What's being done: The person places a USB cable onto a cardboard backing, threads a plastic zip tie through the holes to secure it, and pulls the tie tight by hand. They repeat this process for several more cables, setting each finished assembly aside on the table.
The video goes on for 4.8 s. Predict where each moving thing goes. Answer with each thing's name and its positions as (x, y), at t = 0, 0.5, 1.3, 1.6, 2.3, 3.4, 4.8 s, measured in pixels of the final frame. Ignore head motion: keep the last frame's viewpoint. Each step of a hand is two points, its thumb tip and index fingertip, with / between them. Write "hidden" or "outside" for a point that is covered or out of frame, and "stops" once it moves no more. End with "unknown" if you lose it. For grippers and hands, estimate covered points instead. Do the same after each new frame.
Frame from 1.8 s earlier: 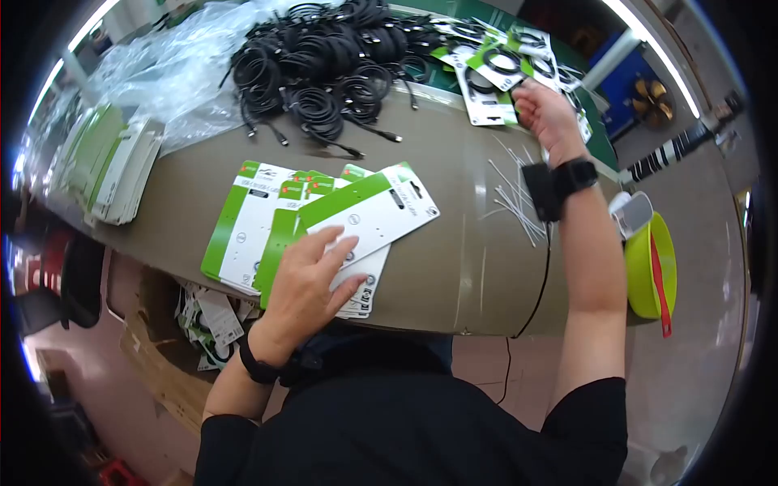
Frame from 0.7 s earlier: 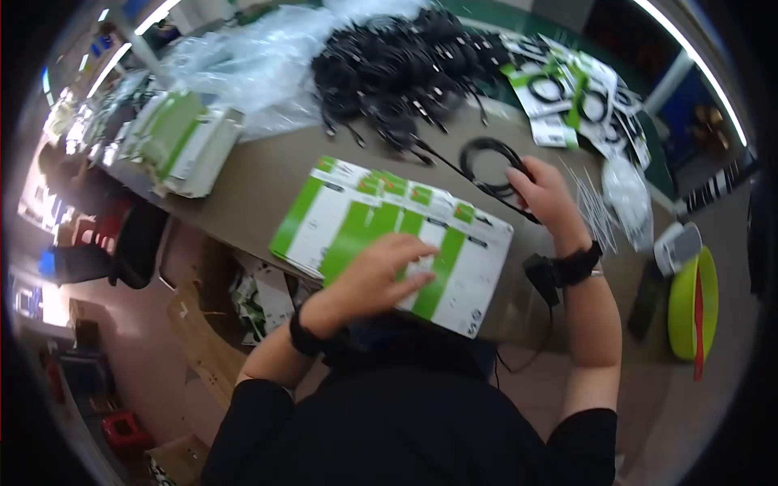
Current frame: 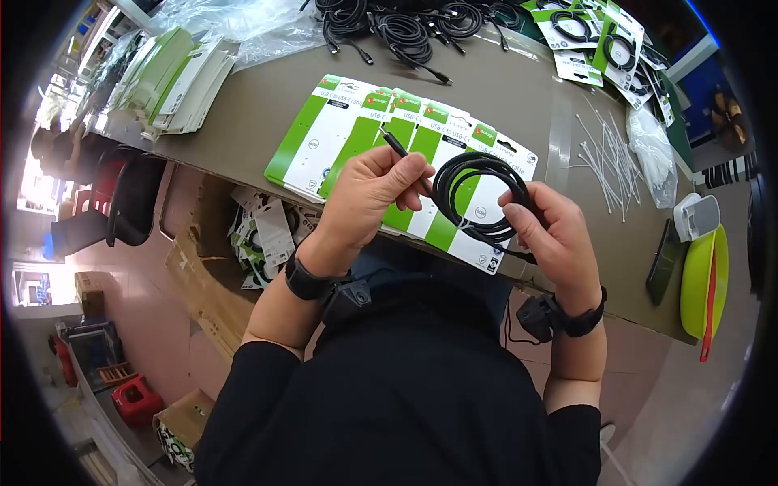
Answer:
coiled black USB cable: (479, 197) (364, 109) (504, 219) (487, 217) (480, 204) (505, 161) (434, 94)
green and white backing card: (484, 207) (469, 207) (488, 209) (488, 209) (480, 206) (531, 160) (481, 148)
left hand: (414, 157)/(426, 173) (311, 96)/(345, 118) (490, 182)/(504, 202) (480, 195)/(488, 185) (466, 179)/(474, 171) (481, 195)/(507, 163) (436, 154)/(448, 129)
right hand: (510, 208)/(505, 204) (488, 232)/(494, 192) (542, 195)/(508, 185) (526, 210)/(508, 191) (514, 189)/(500, 179) (518, 161)/(507, 156) (603, 168)/(604, 166)

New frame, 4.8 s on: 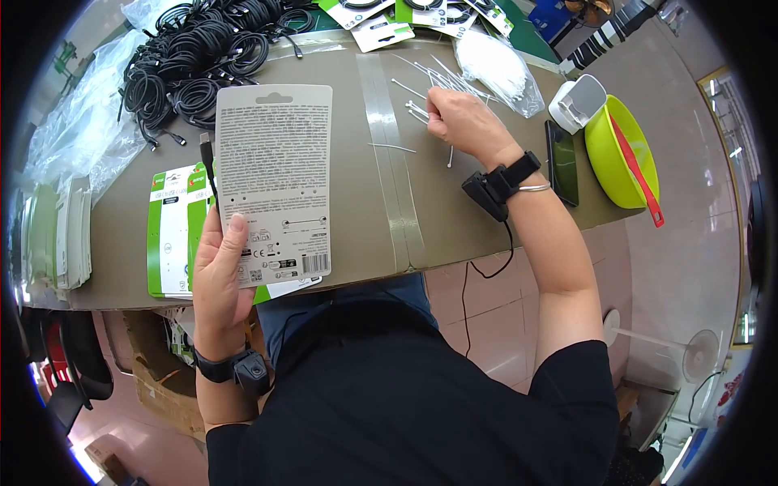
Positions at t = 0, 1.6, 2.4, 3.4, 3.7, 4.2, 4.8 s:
coiled black USB cable: (209, 164) (210, 195) (283, 215) (272, 235) (273, 239) (273, 238) (272, 230)
green and white backing card: (274, 185) (248, 158) (314, 229) (303, 255) (303, 251) (303, 251) (301, 236)
white zip tie: hidden hidden (291, 220) (307, 248) (290, 238) stops
left hand: (232, 219)/(241, 184) (239, 216)/(244, 187) (284, 255)/(292, 229) (281, 279)/(288, 262) (281, 277)/(288, 262) (282, 279)/(289, 264) (280, 279)/(296, 260)

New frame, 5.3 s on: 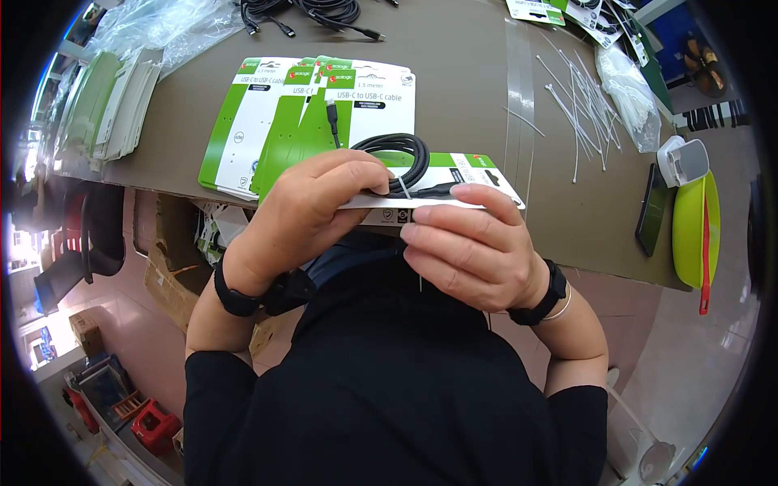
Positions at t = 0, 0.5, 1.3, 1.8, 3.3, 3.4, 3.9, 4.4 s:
coiled black USB cable: (391, 164) (394, 173) (338, 127) (352, 127) (340, 130) (344, 126) (374, 154) (404, 183)
green and white backing card: (425, 182) (431, 186) (409, 206) (414, 202) (415, 193) (412, 195) (419, 170) (418, 189)
white zip tie: (410, 200) (426, 245) (444, 178) (446, 187) (452, 170) (456, 175) (426, 171) (415, 245)
left hand: (367, 202)/(382, 180) (365, 203)/(371, 177) (422, 184)/(426, 173) (421, 187)/(426, 178) (418, 201)/(443, 179) (420, 208)/(447, 184) (385, 157)/(393, 130) (370, 175)/(359, 152)
right hand: (428, 256)/(422, 254) (430, 271)/(432, 267) (468, 175)/(463, 171) (462, 198)/(463, 186) (461, 176)/(467, 171) (460, 180)/(468, 173) (462, 200)/(462, 168) (448, 216)/(448, 187)

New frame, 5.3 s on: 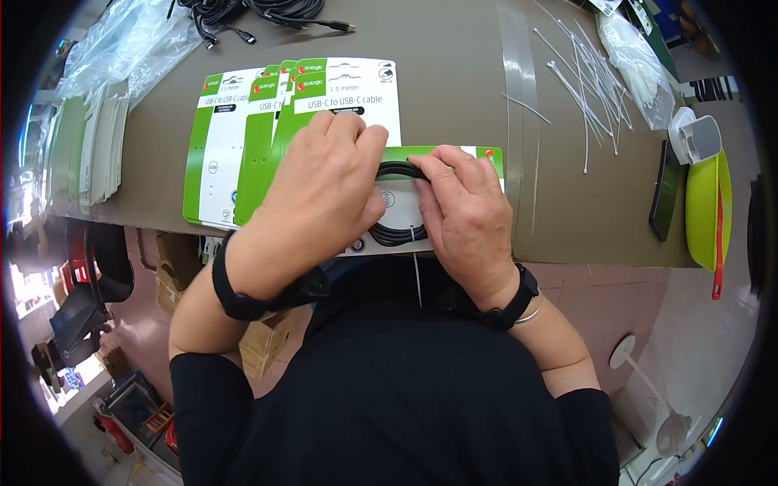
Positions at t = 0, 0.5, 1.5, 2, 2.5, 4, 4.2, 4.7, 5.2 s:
coiled black USB cable: (396, 202) (405, 211) (342, 215) (327, 220) (315, 213) hidden hidden (274, 270) (398, 227)
green and white backing card: (407, 200) (417, 210) (363, 190) (348, 186) (337, 177) (210, 211) (224, 216) (300, 233) (430, 193)
white zip tie: (416, 265) (423, 278) (417, 232) (420, 231) (423, 228) (278, 318) (304, 341) (366, 354) hidden
white zip tie: (528, 107) (528, 107) (576, 79) (589, 148) (568, 135) (354, 219) (356, 208) (351, 216) (419, 188)
left hand: (365, 177)/(374, 141) (403, 189)/(381, 177) (309, 204)/(321, 189) (288, 204)/(303, 182) (280, 206)/(302, 167) (206, 226)/(297, 198) (226, 230)/(314, 186) (253, 248)/(356, 206) (365, 209)/(364, 165)
right hand: (427, 186)/(423, 158) (444, 194)/(446, 169) (588, 118)/(584, 107) (594, 161)/(600, 150) (590, 153)/(586, 139) (439, 244)/(445, 240) (435, 237)/(439, 231) (412, 238)/(414, 230) (469, 221)/(462, 220)

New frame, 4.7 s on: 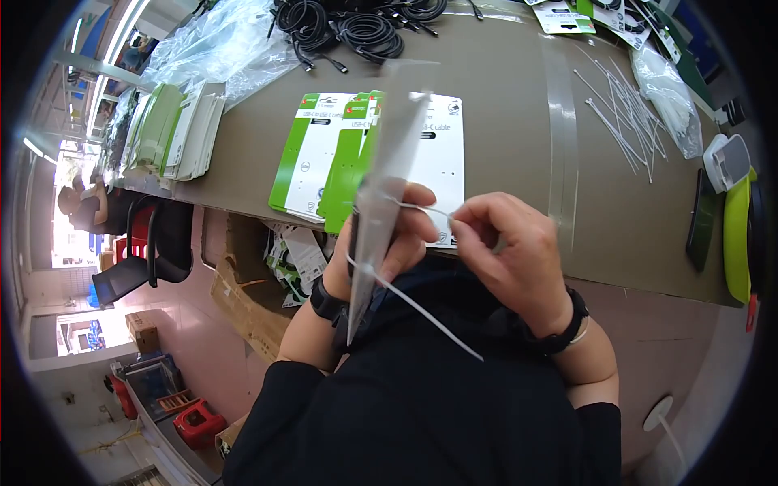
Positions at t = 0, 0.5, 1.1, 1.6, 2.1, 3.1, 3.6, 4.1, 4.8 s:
coiled black USB cable: (359, 225) (454, 210) (505, 176) (510, 187) (510, 199) hidden hidden (471, 204) (469, 206)
green and white backing card: (383, 200) (479, 186) (521, 158) (524, 170) (529, 178) (492, 174) (500, 190) (477, 193) (476, 198)
white zip tie: (416, 306) hidden hidden hidden hidden hidden hidden (492, 224) (491, 222)
white zip tie: (419, 208) (476, 190) (542, 170) (512, 199) (513, 200) hidden hidden (455, 175) (451, 177)
left hand: (348, 203)/(425, 190) (431, 198)/(433, 169) (487, 185)/(496, 158) (491, 192)/(495, 157) (498, 203)/(505, 174) (505, 221)/(512, 199) (513, 246)/(522, 224) (459, 188)/(457, 162) (453, 192)/(444, 167)
right hand: (465, 224)/(467, 218) (504, 203)/(498, 197) (533, 191)/(524, 190) (523, 216)/(527, 225) (521, 216)/(527, 226) (570, 198)/(574, 189) (552, 136)/(553, 139) (521, 175)/(530, 156) (525, 159)/(516, 150)

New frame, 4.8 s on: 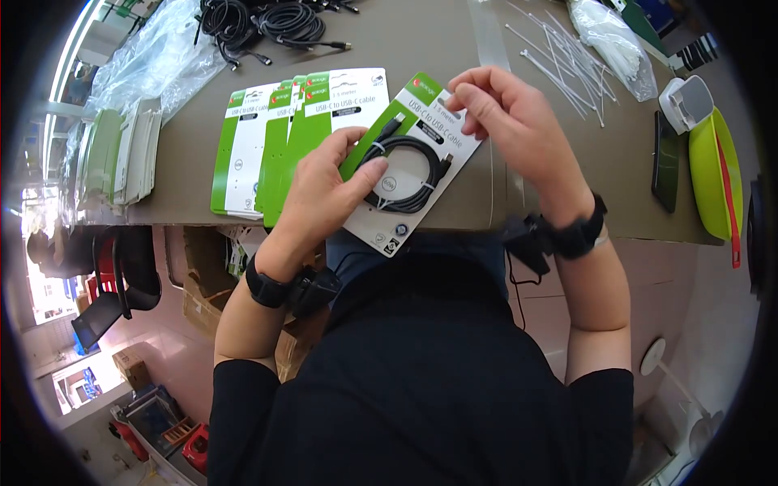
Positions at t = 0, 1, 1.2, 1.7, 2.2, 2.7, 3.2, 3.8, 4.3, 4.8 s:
coiled black USB cable: (402, 174) (389, 178) (389, 178) (385, 168) (404, 193) (443, 227) (387, 186) (331, 148) (327, 138) (306, 123)
green and white backing card: (407, 164) (397, 160) (397, 158) (401, 152) (427, 166) (468, 192) (307, 119) (351, 120) (343, 111) (328, 109)
white zip tie: (429, 187) hidden hidden hidden (446, 207) (487, 245) (284, 110) (401, 140) (380, 120) (378, 117)
white zip tie: (379, 147) (370, 152) (369, 153) (369, 147) (370, 160) (412, 188) (382, 140) hidden hidden hidden
left hand: (382, 162)/(371, 139) (361, 161)/(362, 139) (363, 158)/(364, 137) (364, 150)/(364, 132) (356, 163)/(371, 133) (401, 201)/(410, 162) (307, 138)/(379, 132) (315, 148)/(333, 121) (288, 153)/(312, 121) (282, 138)/(318, 125)
right hand: (452, 114)/(442, 106) (409, 149)/(398, 128) (405, 151)/(393, 136) (374, 203)/(385, 191) (517, 132)/(514, 110) (487, 178)/(445, 155) (501, 134)/(489, 107) (496, 135)/(484, 117) (559, 74)/(556, 66) (552, 23)/(542, 25)

